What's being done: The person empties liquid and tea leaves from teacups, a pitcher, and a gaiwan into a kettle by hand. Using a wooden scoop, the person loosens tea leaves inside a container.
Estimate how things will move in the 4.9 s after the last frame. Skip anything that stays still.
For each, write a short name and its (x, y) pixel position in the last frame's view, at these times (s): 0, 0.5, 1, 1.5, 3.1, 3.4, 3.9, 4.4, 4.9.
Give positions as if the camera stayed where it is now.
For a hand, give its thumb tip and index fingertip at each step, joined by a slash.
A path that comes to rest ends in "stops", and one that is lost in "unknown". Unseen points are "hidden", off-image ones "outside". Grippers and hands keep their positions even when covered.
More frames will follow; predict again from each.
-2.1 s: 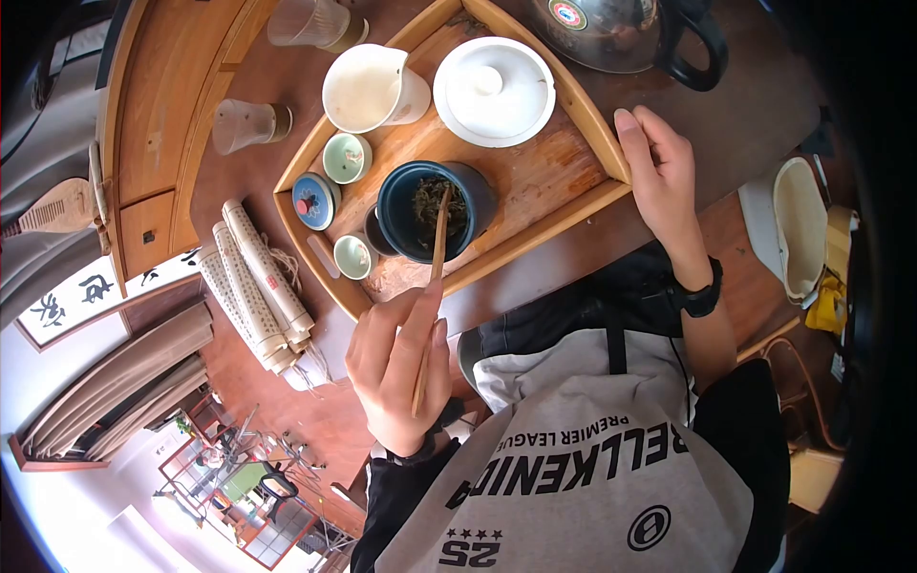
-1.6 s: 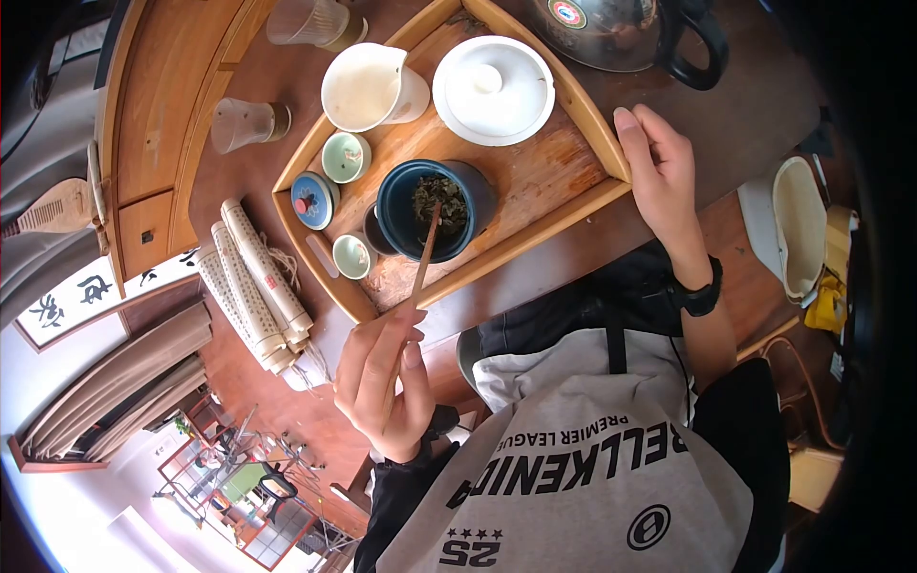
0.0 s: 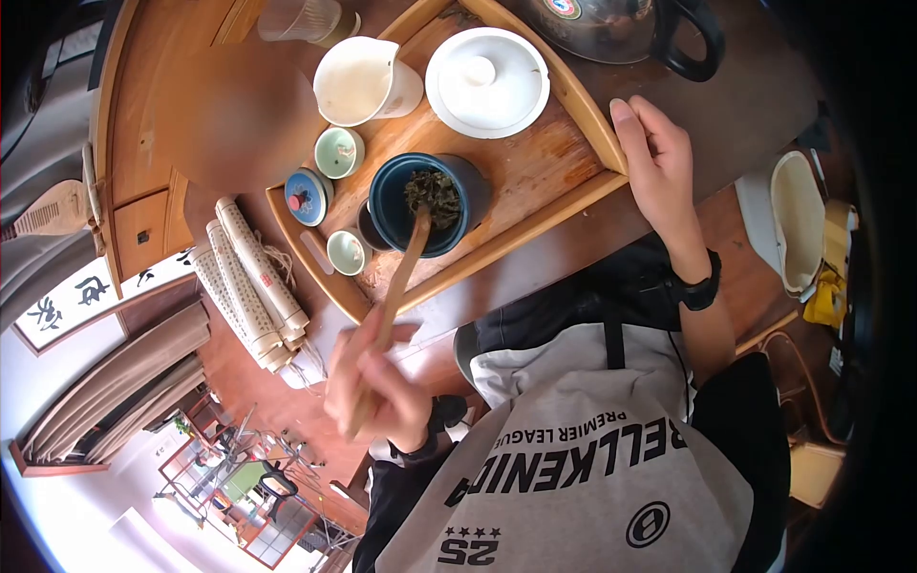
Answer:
wooden tea scoop: (393, 302) (405, 291) (411, 281) (415, 281) (408, 282) (416, 278) (421, 271) (421, 270) (412, 276)
left hand: (353, 365)/(343, 330) (391, 318)/(388, 293) (403, 314)/(397, 282) (406, 327)/(396, 290) (402, 331)/(391, 294) (412, 321)/(401, 289) (416, 304)/(408, 267) (420, 296)/(417, 267) (379, 374)/(408, 312)

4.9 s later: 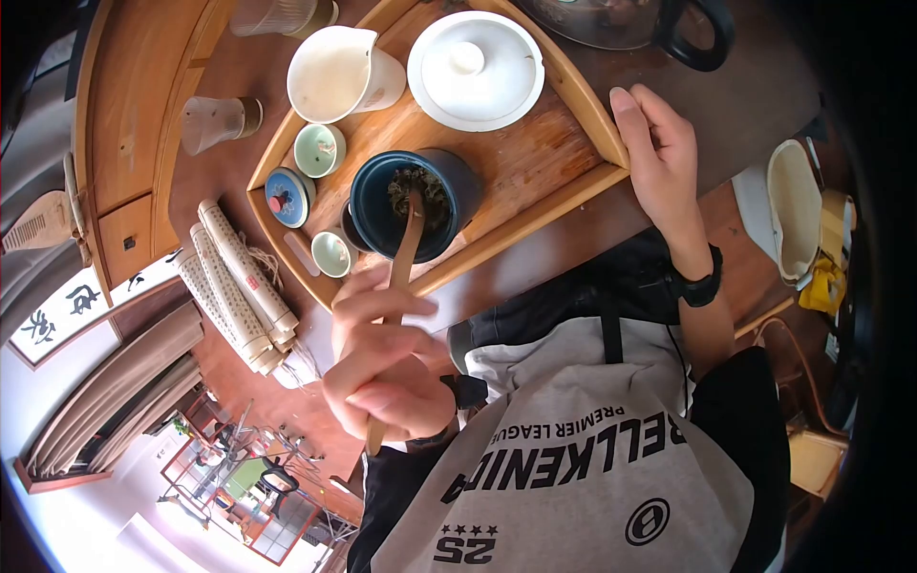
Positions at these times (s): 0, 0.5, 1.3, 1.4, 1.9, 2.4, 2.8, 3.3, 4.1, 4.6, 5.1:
wooden tea scoop: (397, 294) (379, 253) (374, 235) (373, 236) (374, 226) (390, 257) (394, 241) (421, 231) (403, 253) (406, 246) (409, 236)
left hand: (366, 403)/(395, 331) (327, 512)/(400, 336) (261, 388)/(340, 335) (256, 386)/(336, 334) (311, 432)/(395, 337) (410, 440)/(457, 336) (386, 393)/(437, 306) (369, 329)/(417, 267) (428, 396)/(464, 309) (447, 391)/(479, 299) (438, 365)/(467, 285)
right hand: (612, 96)/(632, 126) (611, 93)/(633, 131) (622, 96)/(631, 130) (622, 96)/(630, 130) (630, 105)/(643, 142) (388, 491)/(384, 407) (365, 398)/(340, 367) (364, 417)/(346, 343) (361, 482)/(373, 404) (360, 406)/(341, 380) (356, 396)/(348, 362)

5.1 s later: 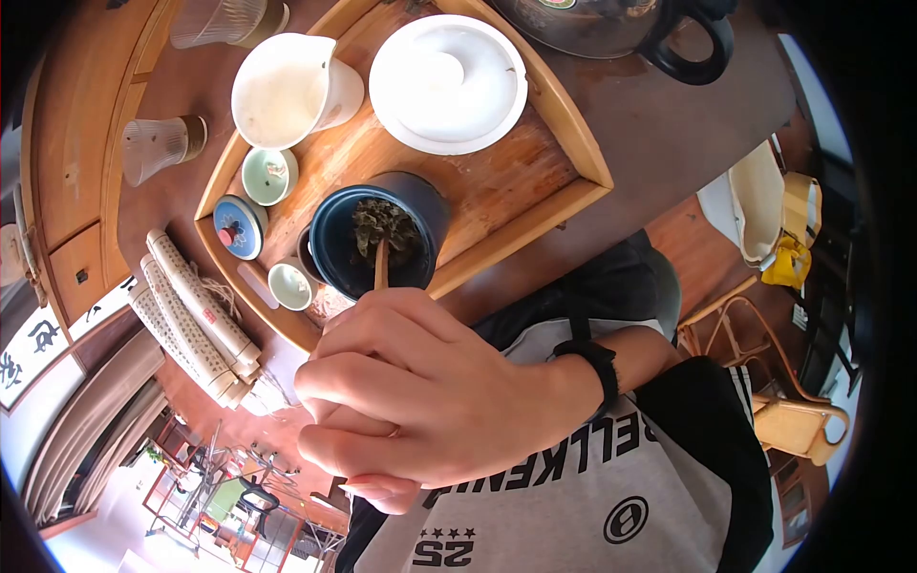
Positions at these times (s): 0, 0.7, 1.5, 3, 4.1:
wooden tea scoop: (381, 281) (381, 330) (377, 281) (400, 340) (386, 366)
left hand: (430, 422)/(447, 327) (463, 482)/(470, 377) (452, 442)/(459, 342) (461, 508)/(461, 413) (451, 524)/(447, 437)
right hand: (350, 464)/(338, 437) (364, 508)/(352, 489) (350, 454)/(349, 428) (397, 483)/(399, 467) (419, 523)/(411, 503)

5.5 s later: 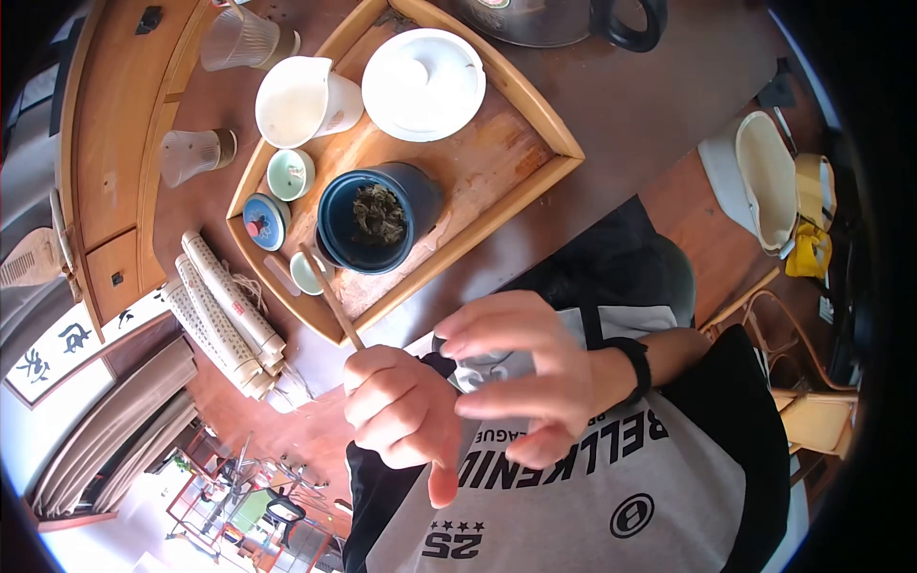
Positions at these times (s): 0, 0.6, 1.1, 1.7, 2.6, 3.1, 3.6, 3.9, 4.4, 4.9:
wooden tea scoop: (348, 329) (380, 303) (477, 205) (529, 166) (523, 189) (431, 235) (357, 234) (376, 220) (482, 227) (505, 196)
left hand: (442, 508)/(441, 409) (519, 457)/(499, 389) (426, 484)/(385, 413) (301, 402)/(301, 367) (290, 414)/(289, 380) (159, 305)/(168, 281) (184, 261)/(178, 244) (206, 262)/(194, 241) (211, 267)/(197, 247) (220, 270)/(206, 247)
right hand: (502, 467)/(461, 408) (476, 406)/(485, 394) (607, 211)/(564, 193) (633, 167)/(593, 154) (637, 204)/(615, 170) (504, 250)/(491, 219) (373, 209)/(365, 196) (390, 206)/(389, 201) (568, 248)/(548, 222) (514, 165)/(511, 178)

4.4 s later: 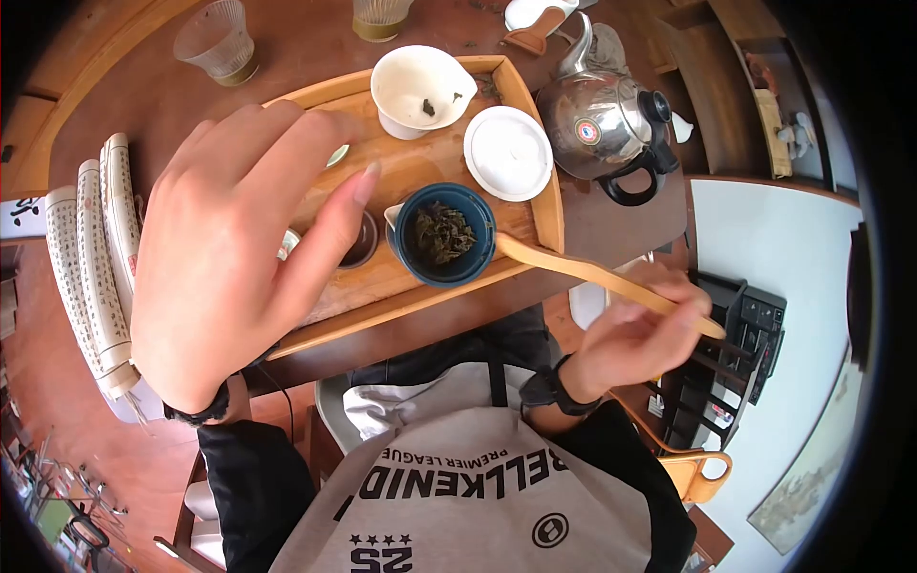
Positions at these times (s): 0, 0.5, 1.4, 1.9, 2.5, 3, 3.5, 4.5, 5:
wooden tea scoop: (608, 279) (554, 264) (551, 267) (543, 273) (532, 277) (528, 268) (558, 274) (533, 266) (539, 273)
left hand: (330, 177)/(337, 138) (343, 190)/(353, 149) (358, 202)/(370, 155) (363, 212)/(369, 165) (369, 214)/(375, 167) (374, 217)/(379, 172) (376, 216)/(380, 172) (376, 218)/(382, 174) (379, 226)/(383, 177)
right hand: (680, 296)/(649, 287) (580, 249)/(560, 254) (564, 258)/(544, 268) (548, 263)/(533, 274) (534, 265)/(526, 273) (530, 256)/(525, 263) (571, 258)/(551, 265) (538, 252)/(528, 260) (547, 264)/(535, 271)

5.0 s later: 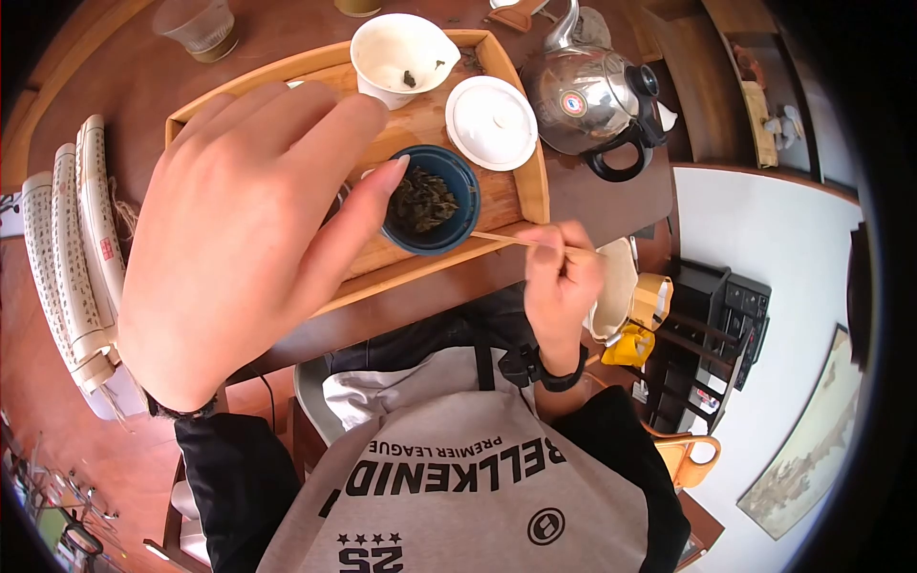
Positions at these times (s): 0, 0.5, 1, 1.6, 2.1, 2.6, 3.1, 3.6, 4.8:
wooden tea scoop: (526, 244) (529, 251) (519, 248) (510, 248) (526, 256) (531, 229) (540, 251) (552, 261) (549, 274)
left hand: (356, 176)/(362, 123) (351, 183)/(357, 129) (348, 186)/(356, 130) (348, 173)/(358, 120) (265, 140)/(273, 100) (253, 151)/(269, 106) (264, 154)/(280, 110) (278, 151)/(282, 108) (276, 155)/(288, 108)
right hand: (535, 233)/(522, 242) (531, 238)/(519, 249) (514, 238)/(512, 245) (509, 237)/(507, 243) (528, 243)/(521, 248) (548, 215)/(530, 210) (640, 241)/(568, 273) (615, 245)/(542, 279) (615, 263)/(539, 283)

